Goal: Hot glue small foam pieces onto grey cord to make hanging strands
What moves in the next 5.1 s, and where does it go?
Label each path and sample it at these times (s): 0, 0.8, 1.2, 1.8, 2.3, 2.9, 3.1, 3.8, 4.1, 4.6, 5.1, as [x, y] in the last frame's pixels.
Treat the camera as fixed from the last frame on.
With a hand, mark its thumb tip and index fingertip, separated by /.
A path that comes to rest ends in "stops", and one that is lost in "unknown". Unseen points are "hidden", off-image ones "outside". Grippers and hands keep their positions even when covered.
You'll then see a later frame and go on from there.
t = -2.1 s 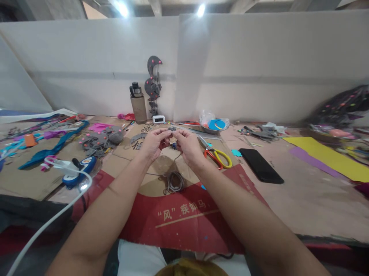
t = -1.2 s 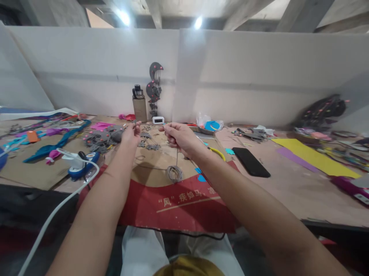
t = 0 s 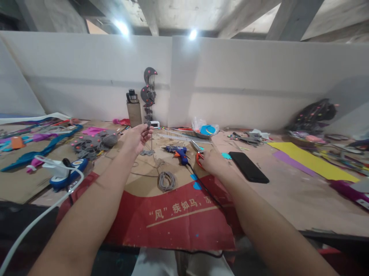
scissors with red and yellow handles: [198, 152] [180, 139] [187, 143] [186, 152] [187, 153] [185, 152] [185, 153] [184, 155] [184, 155] [193, 151] [198, 159]
small grey and blue foam piece: [148, 124] [154, 129] [161, 130] [160, 137] [158, 140] [156, 135] [156, 136] [156, 137] [156, 137] [159, 132] [165, 132]
left hand: [146, 125]/[148, 126] [156, 129]/[153, 131] [161, 130]/[158, 131] [159, 136]/[155, 136] [159, 138]/[154, 137] [159, 135]/[156, 134] [159, 136]/[156, 136] [159, 138]/[156, 136] [158, 137]/[155, 136] [160, 132]/[157, 132] [166, 134]/[161, 134]

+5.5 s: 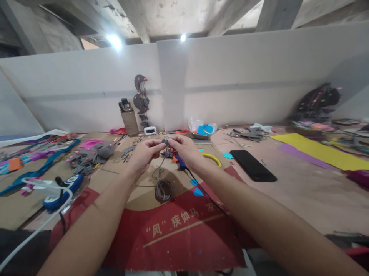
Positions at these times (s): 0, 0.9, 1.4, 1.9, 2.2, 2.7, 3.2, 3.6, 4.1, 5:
scissors with red and yellow handles: [209, 158] [209, 158] [197, 161] [194, 145] [184, 150] [179, 159] [181, 149] stops
small grey and blue foam piece: [166, 143] [155, 138] [153, 137] [151, 139] [152, 138] [151, 137] [150, 138] stops
left hand: [167, 145]/[164, 146] [157, 141]/[153, 141] [152, 139]/[150, 141] [150, 139]/[149, 140] [152, 137]/[150, 140] [149, 138]/[146, 142] [148, 138]/[145, 141] [150, 140]/[147, 142] stops
right hand: [168, 139]/[170, 144] [184, 139]/[183, 142] [200, 157]/[201, 158] [195, 150]/[192, 137] [182, 155]/[180, 157] [182, 160]/[175, 151] [194, 152]/[180, 141] [193, 153]/[180, 142] [192, 153]/[180, 143] [194, 156]/[179, 144]

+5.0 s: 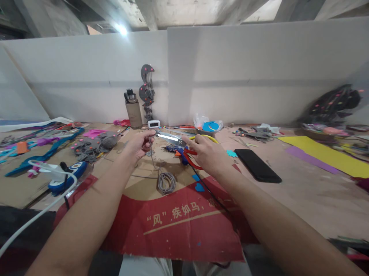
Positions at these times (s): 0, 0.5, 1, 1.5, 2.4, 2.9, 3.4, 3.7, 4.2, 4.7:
scissors with red and yellow handles: [185, 143] [184, 145] [183, 147] [203, 150] [213, 157] stops
blue hot glue gun: [178, 151] [178, 151] [178, 151] [178, 151] [181, 147] [184, 151] [183, 151] [190, 141] [191, 126] [180, 136]
small grey and blue foam piece: [156, 132] [156, 133] [155, 133] [157, 130] [168, 136] [166, 138] [167, 136] [163, 133] [159, 132] [157, 133]
left hand: [154, 133]/[152, 135] [155, 133]/[152, 134] [155, 133]/[152, 135] [156, 131]/[155, 133] [167, 135]/[163, 138] [166, 137]/[162, 139] [166, 136]/[163, 139] [162, 134]/[159, 136] [157, 132]/[156, 133] [155, 131]/[154, 134]
right hand: [198, 151]/[184, 137] [198, 150]/[183, 138] [196, 152]/[182, 141] [205, 154]/[205, 150] [182, 156]/[185, 153] [194, 146]/[194, 148] [185, 158]/[188, 158] [191, 148]/[192, 150] [188, 139]/[187, 134] [180, 148]/[178, 142]

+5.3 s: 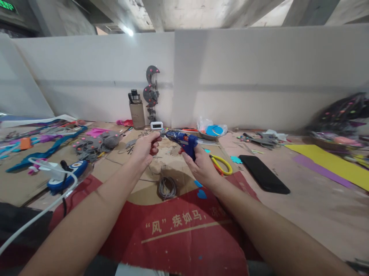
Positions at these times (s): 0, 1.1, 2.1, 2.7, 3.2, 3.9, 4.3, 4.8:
blue hot glue gun: [184, 141] [185, 141] [184, 142] [185, 142] [185, 142] [185, 150] [187, 157] [196, 161]
small grey and blue foam piece: [162, 133] [162, 133] [161, 133] [161, 133] [161, 133] [162, 131] [170, 137] [183, 146]
left hand: [160, 134]/[158, 136] [159, 133]/[157, 136] [158, 133]/[156, 136] [159, 133]/[156, 136] [159, 133]/[156, 136] [161, 131]/[158, 133] [170, 136]/[165, 140] [180, 143]/[177, 149]
right hand: [184, 152]/[182, 149] [183, 153]/[182, 149] [183, 153]/[182, 150] [183, 153]/[182, 148] [183, 153]/[182, 148] [185, 157]/[186, 158] [187, 156]/[192, 160] [186, 146]/[185, 148]

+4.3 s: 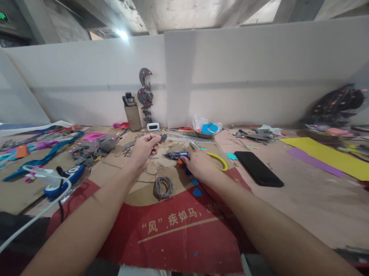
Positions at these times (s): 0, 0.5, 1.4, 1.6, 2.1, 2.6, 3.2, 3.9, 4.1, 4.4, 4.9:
small grey and blue foam piece: [163, 138] [176, 146] [174, 153] [175, 153] [175, 154] [176, 154] [173, 146] [176, 148] [178, 145] [174, 143] [178, 146]
left hand: [163, 137]/[159, 142] [173, 144]/[171, 150] [176, 148]/[173, 154] [176, 149]/[173, 153] [176, 150]/[174, 153] [178, 147]/[173, 153] [172, 142]/[170, 148] [176, 146]/[174, 147] [179, 147]/[178, 145] [173, 144]/[174, 142] [177, 149]/[175, 143]
right hand: [182, 155]/[187, 159] [179, 146]/[179, 148] [177, 151]/[179, 152] [177, 151]/[179, 152] [176, 152]/[179, 155] [177, 149]/[180, 154] [180, 147]/[182, 145] [181, 150]/[182, 152] [181, 150]/[180, 151] [181, 147]/[179, 147] [182, 146]/[181, 146]

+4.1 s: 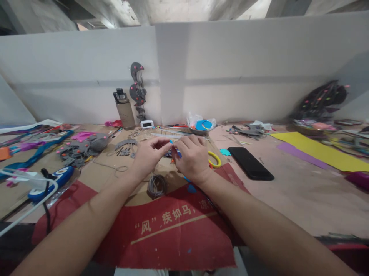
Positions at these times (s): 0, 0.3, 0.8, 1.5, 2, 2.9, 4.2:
small grey and blue foam piece: [171, 143] [167, 141] [171, 144] [168, 142] [168, 142] [162, 151] [168, 151]
left hand: [172, 145]/[171, 143] [166, 142]/[167, 139] [170, 147]/[168, 141] [161, 149]/[164, 149] [160, 149]/[165, 149] [158, 153]/[160, 155] [171, 148]/[168, 155]
right hand: [174, 148]/[173, 149] [174, 145]/[172, 144] [175, 143]/[174, 144] [178, 142]/[177, 145] [177, 141]/[177, 140] [175, 145]/[174, 147] [170, 150]/[171, 151]

